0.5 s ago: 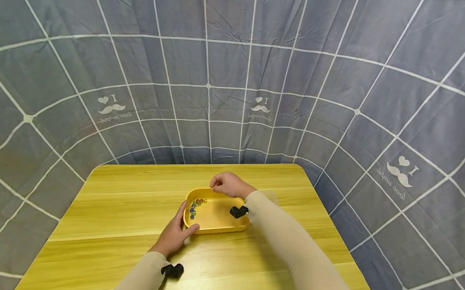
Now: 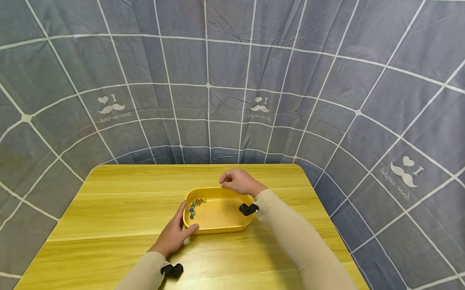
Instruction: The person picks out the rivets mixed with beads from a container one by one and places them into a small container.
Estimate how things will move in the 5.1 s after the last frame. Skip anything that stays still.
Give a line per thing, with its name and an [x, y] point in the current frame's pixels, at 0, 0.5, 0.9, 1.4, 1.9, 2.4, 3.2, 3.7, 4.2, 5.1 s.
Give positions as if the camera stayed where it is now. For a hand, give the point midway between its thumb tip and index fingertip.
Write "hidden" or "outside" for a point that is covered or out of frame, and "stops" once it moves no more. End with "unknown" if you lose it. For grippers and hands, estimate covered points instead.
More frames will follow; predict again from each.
small gold rivet: [221, 186] [232, 183] [242, 182] [250, 181] [258, 183] [260, 192] [262, 194] [262, 195] [265, 207] [265, 207]
right hand: [218, 186] [229, 184] [239, 182] [248, 182] [256, 184] [258, 190] [261, 192] [260, 194] [259, 193] [238, 186]

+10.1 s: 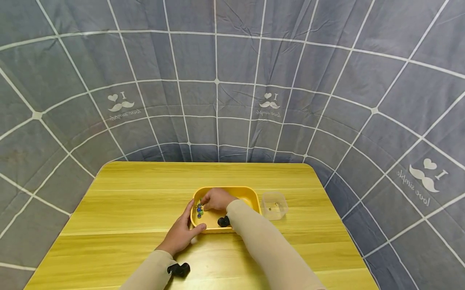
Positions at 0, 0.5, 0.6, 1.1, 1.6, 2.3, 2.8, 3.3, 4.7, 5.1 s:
small gold rivet: hidden hidden hidden [201, 202] [200, 201] [202, 200] [202, 200] [205, 205] [208, 200] [209, 191]
right hand: [199, 208] [198, 208] [198, 208] [197, 205] [198, 203] [199, 202] [199, 202] [202, 207] [205, 201] [207, 193]

